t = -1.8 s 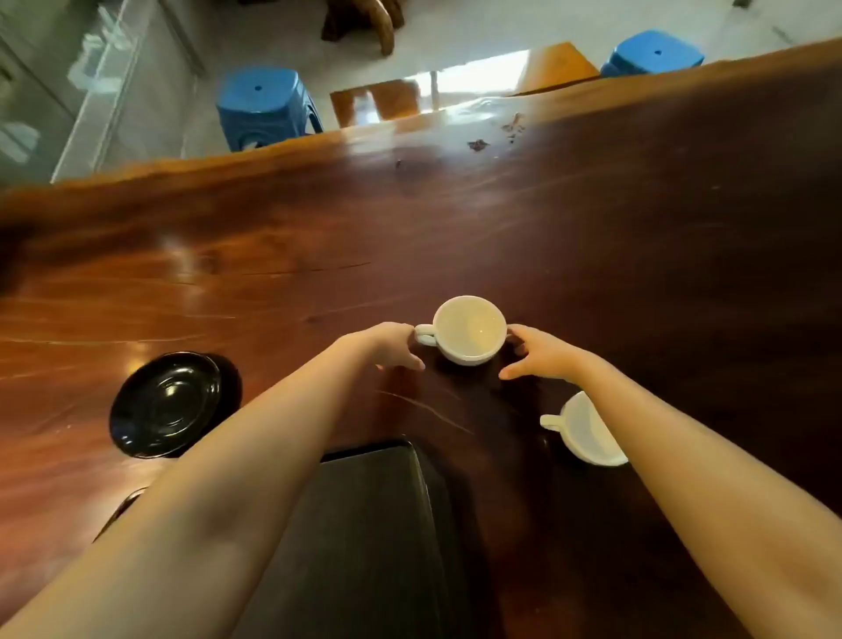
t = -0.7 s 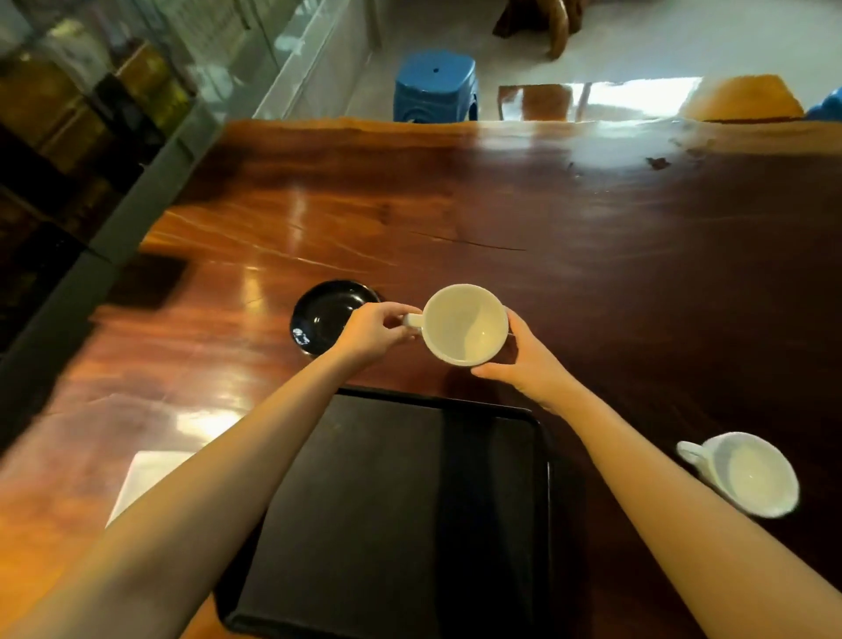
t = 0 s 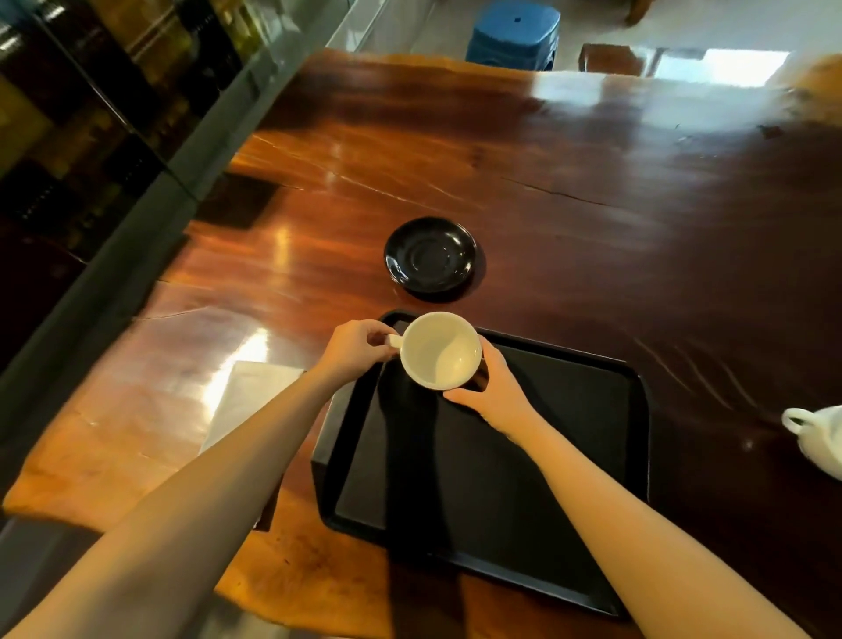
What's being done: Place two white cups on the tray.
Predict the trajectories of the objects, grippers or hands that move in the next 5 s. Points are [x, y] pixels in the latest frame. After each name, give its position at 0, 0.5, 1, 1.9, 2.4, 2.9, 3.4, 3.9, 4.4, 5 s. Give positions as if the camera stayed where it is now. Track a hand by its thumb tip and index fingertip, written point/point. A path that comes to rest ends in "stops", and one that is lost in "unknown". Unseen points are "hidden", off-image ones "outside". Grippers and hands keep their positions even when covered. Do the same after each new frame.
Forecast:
white cup: [825, 440] [825, 440] [825, 440] [825, 440] [825, 440] [823, 426] [694, 367] [570, 377] [569, 388] [566, 390]
left hand: [397, 352]/[398, 341] [389, 348]/[395, 340] [370, 330]/[380, 316] [715, 418]/[688, 385] [793, 450]/[773, 419] [768, 412]/[780, 414] [642, 351]/[635, 337] [522, 368]/[519, 358] [524, 373]/[520, 362] [522, 374]/[528, 378]
right hand: [442, 393]/[463, 332] [434, 397]/[457, 337] [458, 397]/[484, 340] [789, 538]/[780, 493] outside [827, 472]/outside [697, 413]/[730, 352] [569, 418]/[597, 360] [563, 428]/[596, 375] [626, 432]/[619, 384]

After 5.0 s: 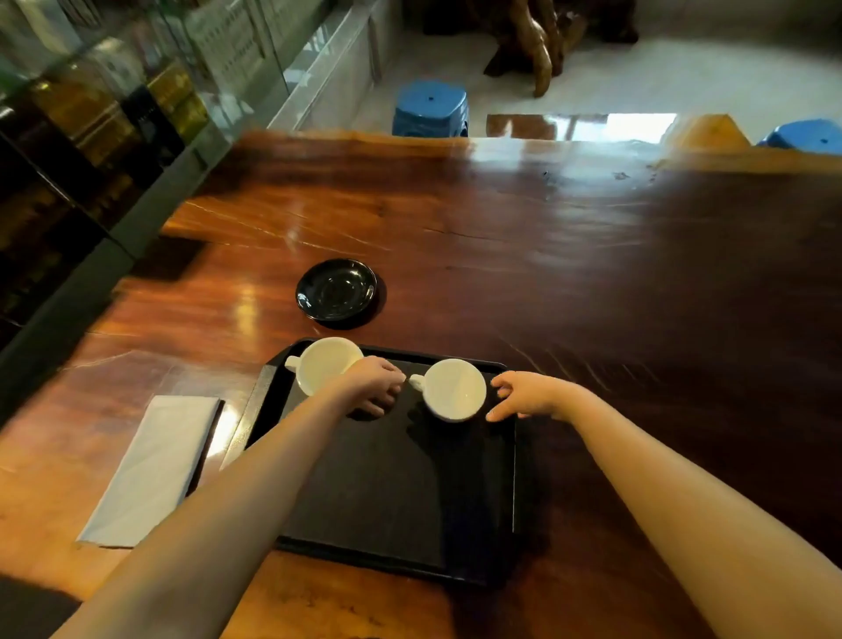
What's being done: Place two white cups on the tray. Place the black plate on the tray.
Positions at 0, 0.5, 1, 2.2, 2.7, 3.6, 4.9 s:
black plate: [337, 290] [337, 290] [337, 290] [340, 292] [358, 279] [312, 454] [323, 470]
left hand: [400, 377]/[408, 381] [395, 274]/[380, 285] [315, 196]/[310, 205] [306, 296]/[308, 283] [319, 283]/[325, 265] [256, 458]/[264, 432] [272, 469]/[269, 456]
right hand: [488, 416]/[491, 381] [460, 300]/[470, 287] [392, 215]/[410, 211] [368, 297]/[372, 267] [388, 288]/[398, 255] [363, 446]/[358, 418] [374, 470]/[380, 441]

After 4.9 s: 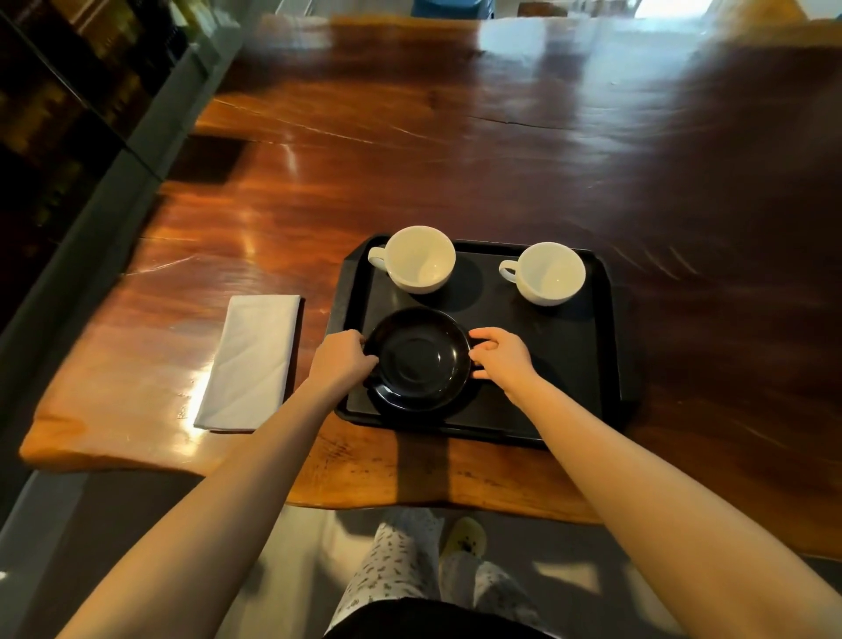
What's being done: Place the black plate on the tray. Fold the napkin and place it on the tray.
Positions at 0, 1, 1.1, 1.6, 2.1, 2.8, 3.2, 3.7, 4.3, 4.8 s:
white napkin: [250, 361] [250, 361] [250, 361] [250, 361] [250, 361] [243, 315] [220, 306] [199, 313] [169, 328] [165, 328]
left hand: [372, 356]/[363, 347] [219, 365]/[225, 343] [239, 382]/[240, 351] [227, 341]/[218, 312] [222, 359]/[205, 344] [232, 333]/[234, 313] [228, 342]/[230, 311] [223, 346]/[230, 318] [185, 366]/[182, 348] [180, 363]/[185, 352]
right hand: [471, 356]/[470, 331] [276, 326]/[286, 318] [265, 326]/[270, 308] [252, 313]/[271, 282] [221, 324]/[222, 291] [260, 265]/[265, 245] [241, 265]/[241, 264] [220, 282]/[211, 269] [210, 342]/[196, 321] [218, 370]/[204, 351]

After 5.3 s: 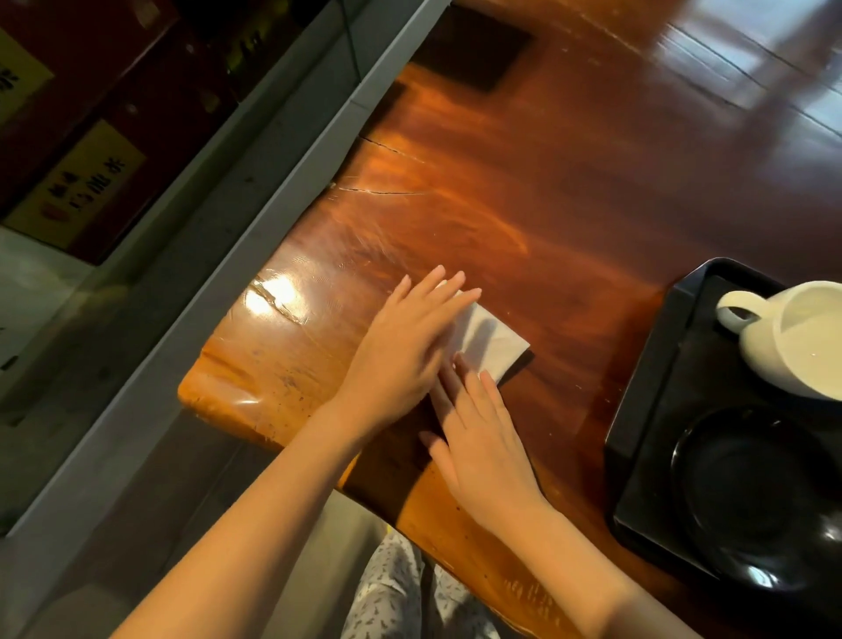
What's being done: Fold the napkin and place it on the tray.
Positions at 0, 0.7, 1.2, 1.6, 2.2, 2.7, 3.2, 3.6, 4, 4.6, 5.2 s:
white napkin: [476, 343] [476, 343] [476, 343] [471, 348] [480, 333] [514, 309] [839, 209] outside outside outside outside
left hand: [443, 328]/[473, 283] [441, 325]/[449, 281] [454, 307]/[423, 251] [465, 303]/[441, 312] [429, 279]/[439, 292] [470, 249]/[469, 273] [710, 100]/[684, 165] outside outside outside outside
right hand: [425, 429]/[431, 368] [432, 352]/[469, 301] [436, 371]/[493, 317] [439, 376]/[498, 308] [527, 282]/[512, 324] [565, 266]/[542, 294] outside/[840, 233] outside outside outside outside

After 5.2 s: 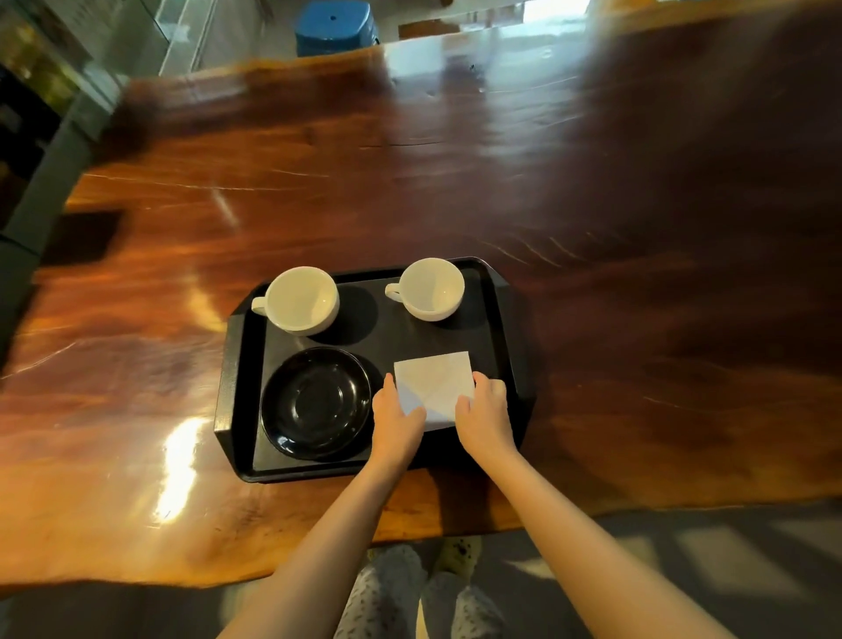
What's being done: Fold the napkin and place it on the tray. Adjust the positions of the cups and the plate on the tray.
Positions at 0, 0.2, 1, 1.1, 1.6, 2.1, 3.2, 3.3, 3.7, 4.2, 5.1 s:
white cup: [301, 300] [301, 300] [301, 300] [301, 300] [301, 300] [301, 300] [311, 304] [314, 306] [314, 306] [314, 306] [323, 303]
left hand: [425, 404]/[385, 370] [422, 428]/[396, 379] [410, 426]/[397, 399] [410, 427]/[397, 398] [380, 323]/[370, 284] [398, 327]/[383, 293] [262, 320]/[260, 295] [266, 323]/[261, 295] [267, 390]/[277, 364] [269, 383]/[270, 352] [303, 324]/[289, 293]
right hand: [466, 391]/[476, 369] [464, 406]/[474, 371] [460, 424]/[472, 388] [459, 425]/[473, 387] [442, 327]/[472, 276] [427, 321]/[451, 274] [312, 336]/[332, 289] [314, 338]/[334, 289] [358, 369]/[357, 351] [372, 357]/[377, 331] [415, 317]/[456, 280]

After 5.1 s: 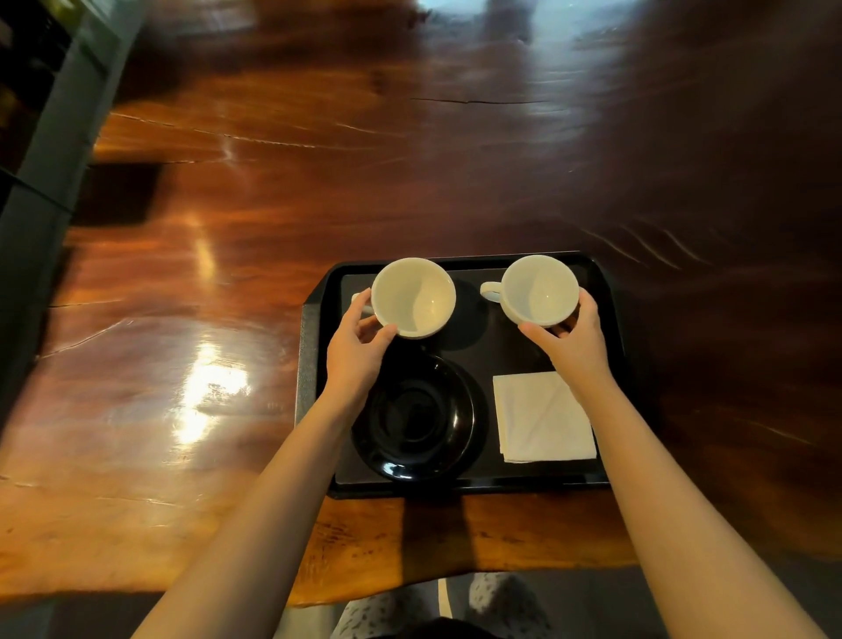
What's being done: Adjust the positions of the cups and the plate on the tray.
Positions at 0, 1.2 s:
left hand: [397, 324]/[380, 286] [366, 402]/[374, 359]
right hand: [521, 322]/[568, 280] [513, 432]/[541, 373]

